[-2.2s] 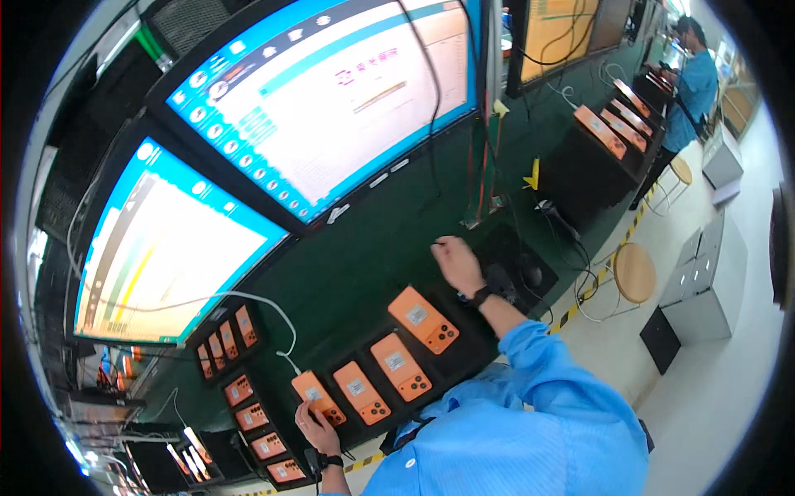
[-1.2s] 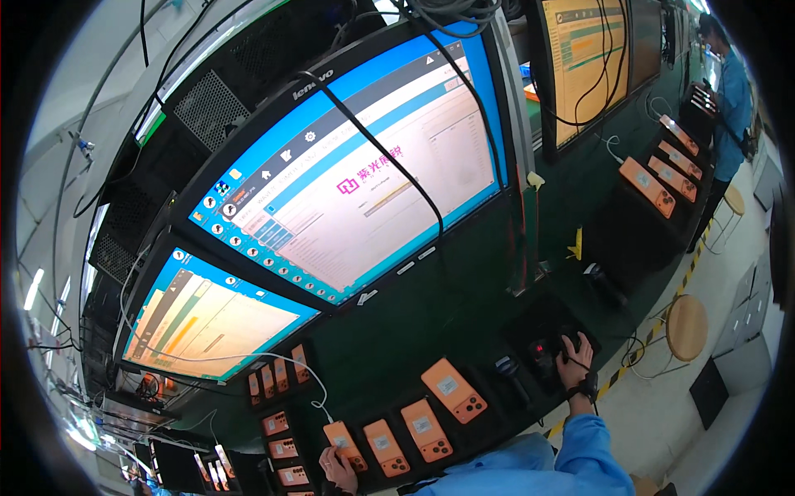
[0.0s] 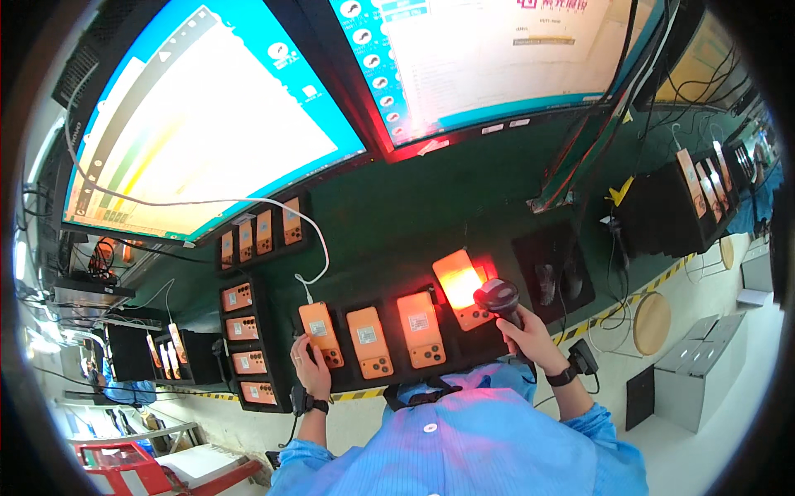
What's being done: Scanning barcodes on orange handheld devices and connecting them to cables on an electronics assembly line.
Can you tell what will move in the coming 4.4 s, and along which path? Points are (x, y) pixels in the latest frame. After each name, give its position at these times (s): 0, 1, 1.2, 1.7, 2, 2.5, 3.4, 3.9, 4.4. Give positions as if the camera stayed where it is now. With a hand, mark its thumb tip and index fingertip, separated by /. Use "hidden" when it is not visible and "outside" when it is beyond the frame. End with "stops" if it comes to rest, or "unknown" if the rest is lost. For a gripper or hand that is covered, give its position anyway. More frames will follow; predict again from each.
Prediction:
black USB cable: hidden (490, 233) (472, 231) (456, 214) (455, 219) (488, 229) (496, 253) (468, 246) hidden
orange phone: (462, 289) (462, 289) (462, 289) (462, 289) (462, 289) (472, 305) (480, 325) (476, 317) (466, 289)
right hand: (499, 323)/(498, 320) (494, 250)/(496, 248) (465, 258)/(468, 254) (459, 224)/(459, 227) (449, 241)/(452, 246) (473, 277)/(472, 272) (482, 301)/(491, 297) (471, 298)/(480, 286) (453, 244)/(467, 248)

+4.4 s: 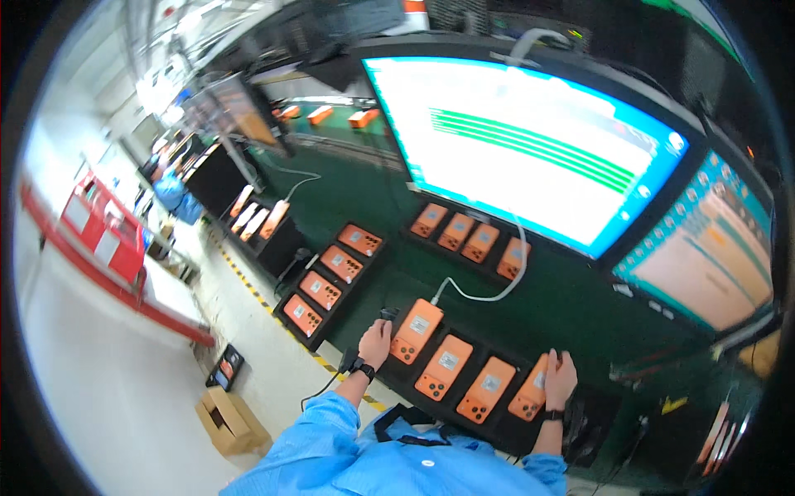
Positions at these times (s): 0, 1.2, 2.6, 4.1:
orange phone: (532, 388) (557, 378) hidden hidden
left hand: (388, 324)/(386, 324) (281, 447)/(284, 447) (260, 355)/(263, 358) (235, 374)/(241, 378)
right hand: (555, 352)/(558, 362) (395, 403)/(404, 404) (326, 349)/(332, 349) (279, 335)/(286, 337)

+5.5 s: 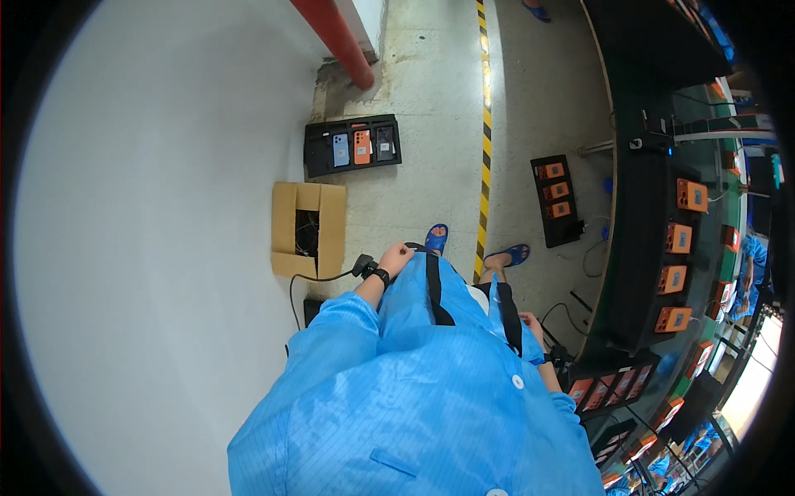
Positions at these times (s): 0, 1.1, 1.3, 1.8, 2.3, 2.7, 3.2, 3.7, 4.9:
left hand: (413, 252)/(406, 253) (539, 209)/(535, 208) (603, 210)/(600, 204) (676, 196)/(684, 184) (670, 212)/(686, 196) (665, 206)/(678, 196) stops
right hand: (515, 321)/(516, 316) (666, 280)/(669, 276) (661, 290)/(664, 290) (655, 291)/(656, 293) (647, 314)/(657, 320) (646, 315)/(656, 320) stops

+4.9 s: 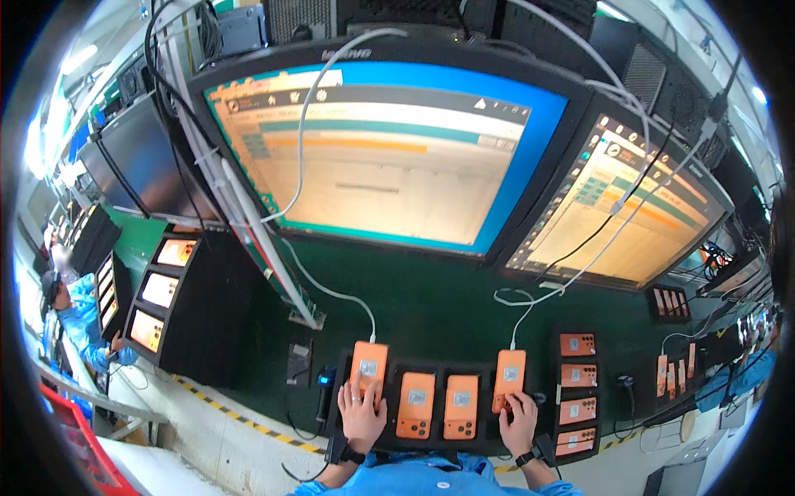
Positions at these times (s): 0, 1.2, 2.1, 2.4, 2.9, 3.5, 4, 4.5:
white USB cable: (544, 296) (544, 296) (544, 296) (544, 296) (537, 305) (532, 316) (527, 322) (584, 334)
orange phone: (369, 373) (369, 373) (369, 373) (369, 373) (372, 376) (371, 390) (369, 402) (365, 396)
orange phone: (509, 379) (509, 379) (509, 379) (509, 379) (504, 394) (501, 405) stops
left hand: (382, 402)/(375, 383) (380, 406)/(373, 384) (381, 403)/(375, 385) (379, 383)/(366, 362) (379, 327)/(367, 329) (376, 337)/(371, 345) (372, 336)/(366, 347) (316, 375)/(312, 381)
right hand: (504, 413)/(509, 399) (500, 412)/(507, 399) (503, 412)/(508, 400) (510, 388)/(519, 374) (503, 346)/(508, 354) (509, 357)/(512, 362) (511, 358)/(513, 362) (548, 392)/(549, 386)

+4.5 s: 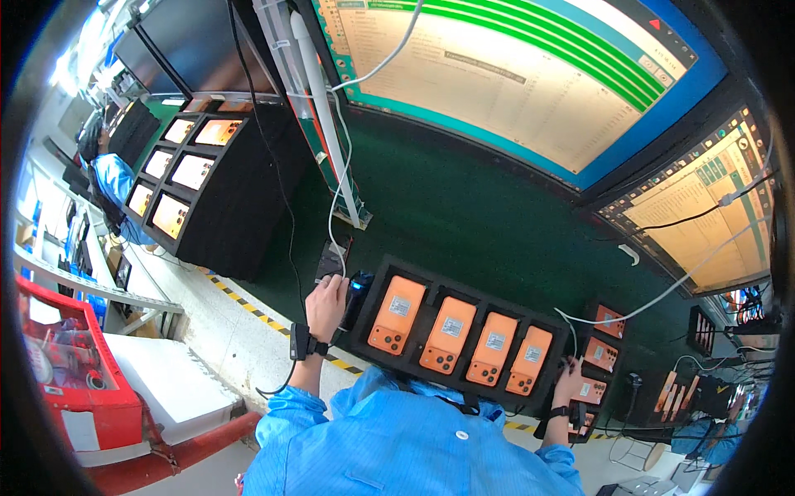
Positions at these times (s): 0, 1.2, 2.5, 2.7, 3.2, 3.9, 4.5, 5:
white USB cable: (347, 161) (342, 188) (380, 138) (383, 135) (387, 137) (341, 129) (330, 128) (387, 158)
white USB cable: (627, 316) (616, 285) (577, 299) (612, 311) (617, 315) (634, 282) (605, 271) (618, 284)
black and blue barcode scanner: (356, 291) (379, 304) (432, 331) (431, 331) (433, 334) (342, 282) (358, 283) (356, 290)
black barcode scanner: (563, 370) (536, 373) (533, 364) (577, 357) (545, 372) stops
orange phone: (492, 348) (492, 348) (492, 348) (492, 348) (492, 348) (492, 348) (492, 348) (503, 363)
left hand: (349, 280)/(343, 285) (381, 318)/(378, 310) (430, 347)/(424, 341) (429, 347)/(423, 342) (434, 352)/(429, 342) (348, 295)/(334, 292) (363, 296)/(366, 285) (469, 312)/(464, 307)
right hand: (569, 360)/(572, 354) (549, 376)/(525, 373) (534, 370)/(520, 373) (565, 365)/(562, 369) (539, 376)/(532, 372) (554, 353)/(549, 352) (511, 317)/(509, 312) (534, 329)/(528, 329)

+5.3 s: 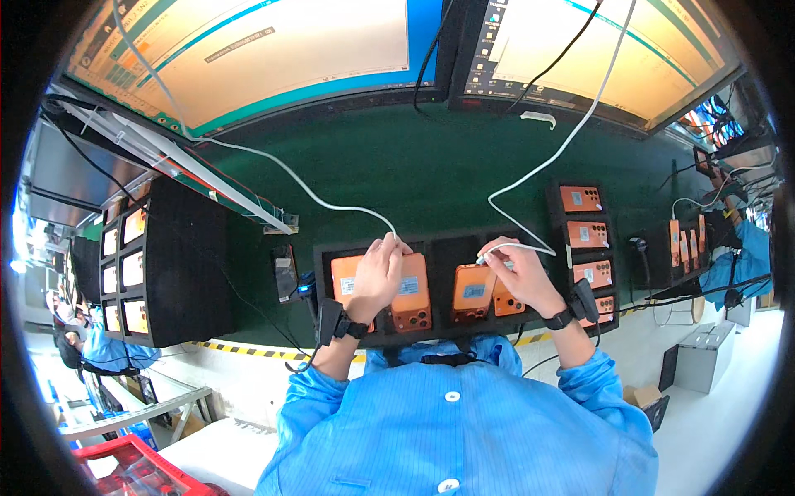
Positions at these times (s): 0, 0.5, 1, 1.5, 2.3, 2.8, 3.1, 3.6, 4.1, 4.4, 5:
black USB cable: hidden hidden hidden hidden hidden hidden (737, 251) (738, 236) (738, 221) (738, 213) (737, 206)
orange phone: (702, 232) (702, 232) (702, 232) (702, 232) (702, 232) (702, 232) (702, 232) (702, 232) (702, 232) (695, 234) (692, 251)
orange phone: (674, 243) (674, 243) (674, 243) (674, 243) (674, 243) (674, 243) (674, 243) (674, 243) (674, 243) (673, 258) (665, 259)
white USB cable: hidden hidden hidden hidden (715, 202) (715, 202) (715, 202) (696, 183) (703, 190) (712, 187) (699, 167)
white USB cable: (255, 151) (222, 205) (246, 188) (244, 177) (310, 189) (310, 189) hidden hidden hidden hidden hidden
white USB cable: (540, 169) (533, 160) (524, 156) (500, 145) (453, 132) stops
orange phone: (410, 293) (411, 298) (411, 301) (405, 285) (409, 263) stops
orange phone: (473, 293) (473, 293) (473, 293) (463, 279) (464, 252) stops
left hand: (400, 249)/(402, 251) (399, 261)/(403, 257) (406, 269)/(404, 267) (405, 263)/(388, 234) (523, 367)/(518, 369) (631, 376)/(620, 383) (673, 317)/(671, 311) (660, 208)/(648, 210) (660, 211)/(655, 213) (668, 223)/(664, 226) (660, 230)/(655, 234)
right hand: (490, 255)/(485, 254) (485, 260)/(484, 260) (484, 262)/(486, 263) (461, 260)/(466, 242) (538, 359)/(539, 358) (532, 430)/(529, 432) (532, 421)/(529, 421) (636, 369)/(633, 371) (701, 235)/(699, 232) (691, 201)/(689, 205) (693, 213)/(693, 218)

